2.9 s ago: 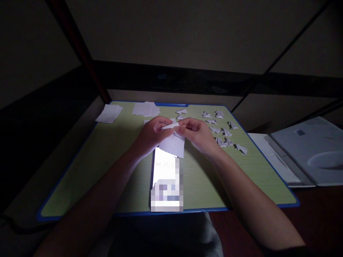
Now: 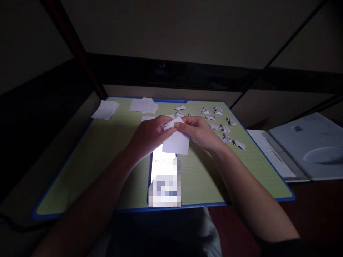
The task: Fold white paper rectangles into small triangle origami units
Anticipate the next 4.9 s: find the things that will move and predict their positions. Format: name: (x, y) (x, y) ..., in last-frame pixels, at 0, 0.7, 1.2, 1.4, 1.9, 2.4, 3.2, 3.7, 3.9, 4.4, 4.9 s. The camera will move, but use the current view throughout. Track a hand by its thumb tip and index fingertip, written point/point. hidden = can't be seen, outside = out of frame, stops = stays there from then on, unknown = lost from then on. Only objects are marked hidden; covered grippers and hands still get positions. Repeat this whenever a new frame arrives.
left hand: (173, 129)/(171, 123) (174, 124)/(174, 122) (171, 124)/(172, 128) (172, 125)/(172, 129) (172, 126)/(167, 132) (172, 125)/(171, 128) (172, 125)/(170, 129) (172, 125)/(167, 132) stops
right hand: (174, 125)/(178, 130) (174, 127)/(178, 133) (172, 130)/(178, 132) (172, 129)/(176, 132) (174, 125)/(178, 129) (200, 100)/(191, 116) (172, 129)/(172, 124) (173, 127)/(175, 128) (173, 129)/(175, 129) (171, 130)/(178, 131) (174, 128)/(179, 134)

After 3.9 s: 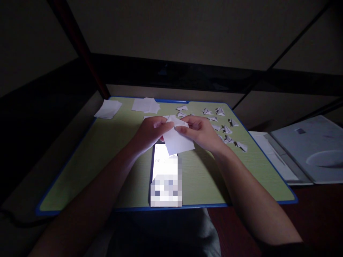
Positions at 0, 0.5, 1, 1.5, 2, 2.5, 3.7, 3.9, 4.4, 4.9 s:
partly folded white paper sheet: (177, 137) (176, 137) (174, 138) (175, 137) (174, 137) (173, 133) (175, 136) (176, 138) (177, 140) (176, 145)
right hand: (175, 129)/(177, 129) (173, 130)/(180, 131) (177, 128)/(181, 134) (177, 125)/(182, 130) (176, 123)/(183, 132) (180, 117)/(185, 132) (175, 126)/(184, 131) (174, 126)/(180, 129) (174, 123)/(178, 126) (173, 127)/(177, 128)

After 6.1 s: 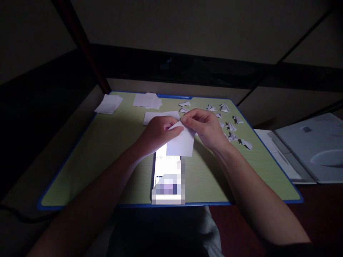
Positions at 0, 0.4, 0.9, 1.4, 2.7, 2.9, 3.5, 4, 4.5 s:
left hand: (181, 129)/(176, 135) (179, 127)/(175, 133) (177, 122)/(177, 126) (176, 120)/(177, 120) (173, 122)/(180, 117) (173, 123)/(178, 120) (171, 122)/(176, 119) (172, 124)/(172, 127) (175, 128)/(176, 132)

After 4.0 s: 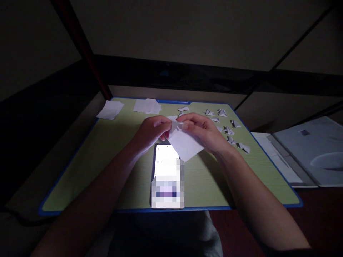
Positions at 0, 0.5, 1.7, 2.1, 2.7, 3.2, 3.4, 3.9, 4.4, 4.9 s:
partly folded white paper sheet: (184, 141) (182, 149) (172, 146) (172, 147) (170, 146) (170, 146) (173, 146) (173, 146) (177, 145) (174, 144)
right hand: (180, 125)/(177, 122) (181, 130)/(180, 128) (181, 135)/(179, 127) (181, 134)/(179, 126) (179, 132)/(178, 125) (177, 133)/(180, 131) (177, 133)/(181, 132) (179, 133)/(180, 132) (181, 131)/(180, 130) (178, 127)/(180, 130)

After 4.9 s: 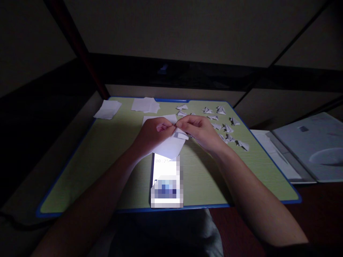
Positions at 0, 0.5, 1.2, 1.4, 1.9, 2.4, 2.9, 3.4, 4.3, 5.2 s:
left hand: (175, 129)/(172, 132) (177, 126)/(168, 137) (176, 128)/(174, 131) (177, 129)/(174, 131) (177, 132)/(168, 139) (176, 132)/(171, 137) (176, 132)/(173, 139) (174, 125)/(170, 135) (173, 127)/(176, 129) (173, 124)/(172, 130)
right hand: (176, 126)/(178, 129) (177, 122)/(180, 126) (176, 125)/(180, 128) (174, 128)/(179, 129) (174, 123)/(180, 127) (173, 123)/(178, 127) (174, 128)/(180, 129) (176, 126)/(182, 130) (172, 139)/(177, 139) (174, 126)/(183, 132)

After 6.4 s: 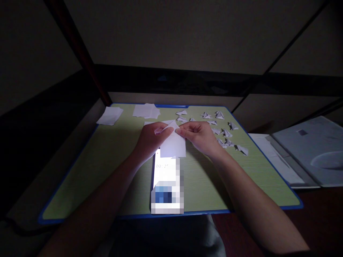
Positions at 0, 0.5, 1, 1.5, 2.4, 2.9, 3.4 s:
left hand: (171, 129)/(169, 136) (169, 128)/(167, 135) (170, 129)/(167, 137) (172, 131)/(167, 139) (175, 133)/(167, 143) (173, 132)/(165, 143) (173, 131)/(173, 138)
right hand: (173, 131)/(177, 134) (175, 130)/(180, 133) (174, 129)/(181, 134) (176, 131)/(180, 134) (175, 129)/(183, 134) (181, 126)/(183, 130) (176, 127)/(181, 132)

